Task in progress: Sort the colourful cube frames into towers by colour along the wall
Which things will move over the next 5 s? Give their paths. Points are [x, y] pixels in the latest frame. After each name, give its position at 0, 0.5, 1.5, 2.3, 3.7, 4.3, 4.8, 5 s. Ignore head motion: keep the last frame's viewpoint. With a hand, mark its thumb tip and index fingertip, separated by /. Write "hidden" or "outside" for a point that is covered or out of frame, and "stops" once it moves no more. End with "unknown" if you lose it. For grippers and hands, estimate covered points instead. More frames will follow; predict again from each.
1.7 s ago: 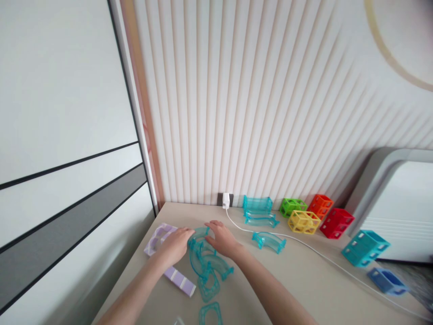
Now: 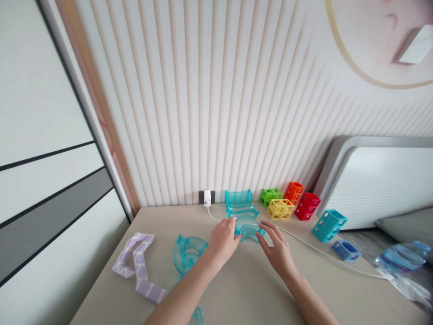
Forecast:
left hand: [239, 235]/[238, 220] [244, 235]/[244, 224] [242, 238]/[237, 219] [239, 236]/[234, 217] [237, 232]/[231, 219] [182, 243]/[185, 239] [185, 248]/[186, 239] [183, 250]/[187, 238]
right hand: [259, 234]/[257, 227] [262, 232]/[261, 225] [258, 238]/[265, 220] [257, 236]/[260, 222] [259, 235]/[262, 224] [208, 257]/[200, 247] [205, 250]/[202, 243] [210, 246]/[205, 236]

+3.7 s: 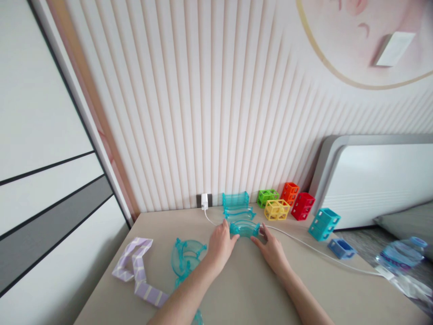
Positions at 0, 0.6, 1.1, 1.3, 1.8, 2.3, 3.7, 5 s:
curved translucent teal track: [194, 246] [194, 246] [197, 245] [200, 242] [206, 229] [201, 238] [198, 242] [230, 263]
curved translucent teal track: [192, 264] [192, 264] [192, 264] [192, 264] [191, 256] [192, 254] [194, 265] [233, 278]
left hand: [232, 233]/[227, 221] [179, 246]/[182, 242] [182, 250]/[183, 242] [180, 252]/[185, 240] [176, 247]/[181, 235] [179, 241]/[184, 232] [193, 248]/[188, 246] [223, 286]/[216, 244]
right hand: [254, 235]/[258, 224] [203, 258]/[196, 249] [201, 252]/[199, 245] [206, 248]/[202, 239] [212, 238]/[209, 231] [208, 243]/[203, 235] [205, 259]/[200, 249] [244, 268]/[239, 263]

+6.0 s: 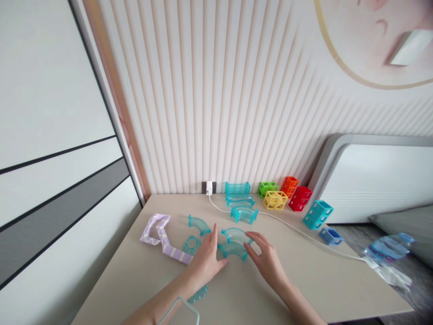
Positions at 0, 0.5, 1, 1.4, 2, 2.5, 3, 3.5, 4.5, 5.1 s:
curved translucent teal track: [236, 235] [235, 246] [239, 240] [248, 228] stops
curved translucent teal track: [233, 249] [235, 251] [239, 244] [248, 231] stops
curved translucent teal track: [200, 224] [200, 224] [200, 224] [200, 224] [200, 224] [199, 225] [234, 227] [247, 227] stops
left hand: [222, 260]/[216, 224] [223, 255]/[223, 235] [226, 248]/[225, 233] [237, 234]/[235, 223] [191, 217]/[197, 210] [188, 228]/[194, 224] [224, 229]/[224, 223] [241, 230]/[240, 224] [231, 226]/[228, 216] [181, 246]/[186, 240]
right hand: [245, 243]/[243, 236] [244, 258]/[244, 240] [248, 249]/[252, 232] [255, 234]/[258, 220] [241, 240]/[236, 238] [205, 240]/[204, 235] [246, 232]/[242, 227] [258, 234]/[256, 227] [255, 236]/[261, 219] [222, 248]/[212, 241]

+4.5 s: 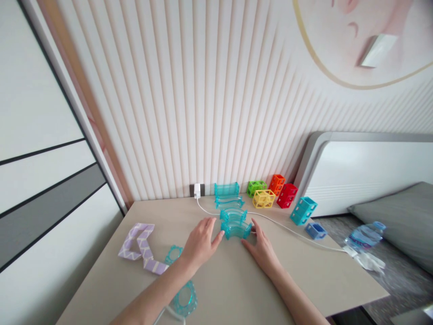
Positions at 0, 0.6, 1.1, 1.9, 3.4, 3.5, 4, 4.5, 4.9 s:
square teal plate with round hole: [174, 255] [174, 255] [190, 247] [199, 235] [186, 238] [187, 236] [187, 244] [186, 241] [217, 223]
square teal plate with round hole: [185, 299] [185, 299] [189, 296] [191, 243] [187, 244] [187, 242] [187, 249] [187, 247] [217, 228]
left hand: [219, 231]/[216, 220] [164, 258]/[170, 251] [182, 315]/[195, 285] [187, 245]/[193, 233] [173, 248]/[187, 236] [175, 245]/[187, 233] [173, 249]/[186, 239] [179, 244]/[189, 240] [178, 242]/[189, 232]
right hand: [245, 238]/[250, 219] [209, 255]/[199, 249] [190, 255]/[187, 246] [199, 240]/[195, 225] [191, 247]/[188, 236] [194, 241]/[190, 235] [186, 257]/[186, 243] [190, 253]/[188, 247] [219, 232]/[216, 231]

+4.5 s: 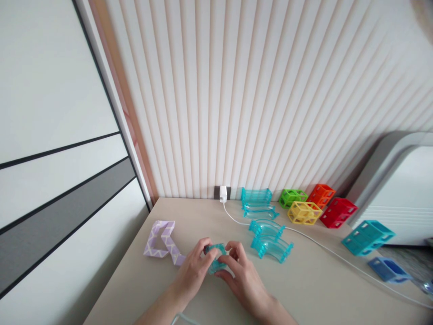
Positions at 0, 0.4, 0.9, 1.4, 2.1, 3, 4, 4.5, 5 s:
square teal plate with round hole: [216, 255] [254, 240] [324, 231] [326, 235] stops
square teal plate with round hole: [216, 261] [253, 245] [323, 235] stops
purple and white snake puzzle: [166, 241] [166, 241] [166, 241] [167, 241] [219, 269] [242, 207] [259, 205] [266, 202] [263, 224]
left hand: [206, 255]/[217, 253] [205, 252]/[219, 243] [195, 248]/[205, 244] [157, 234]/[162, 221] [200, 243]/[197, 214] [237, 216]/[238, 210] [245, 213]/[249, 245] [218, 201]/[239, 199] [217, 204]/[228, 191]
right hand: [219, 268]/[217, 261] [255, 250]/[250, 247] [325, 239]/[317, 233] [336, 237]/[321, 222] [215, 245]/[204, 248] [245, 214]/[241, 190] [273, 208]/[259, 192] [286, 207]/[274, 195] [262, 232]/[256, 215]

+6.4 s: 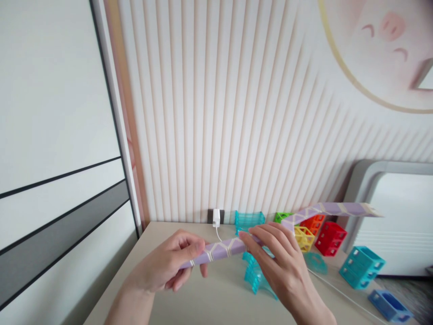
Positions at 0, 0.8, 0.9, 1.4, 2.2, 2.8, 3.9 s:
purple and white snake puzzle: [260, 237] [248, 241] [246, 242] [245, 244] [239, 250] [237, 257] [230, 253]
left hand: [204, 239]/[208, 261] [202, 222]/[211, 225] [213, 233]/[220, 226] [222, 230]/[216, 254] [223, 240]/[226, 242] [225, 243]/[227, 243] [215, 242]/[224, 238]
right hand: [258, 244]/[242, 235] [246, 238]/[242, 220] [246, 241]/[238, 220] [245, 246]/[228, 231] [246, 249]/[235, 238] [242, 256]/[236, 252] [246, 270]/[230, 263]

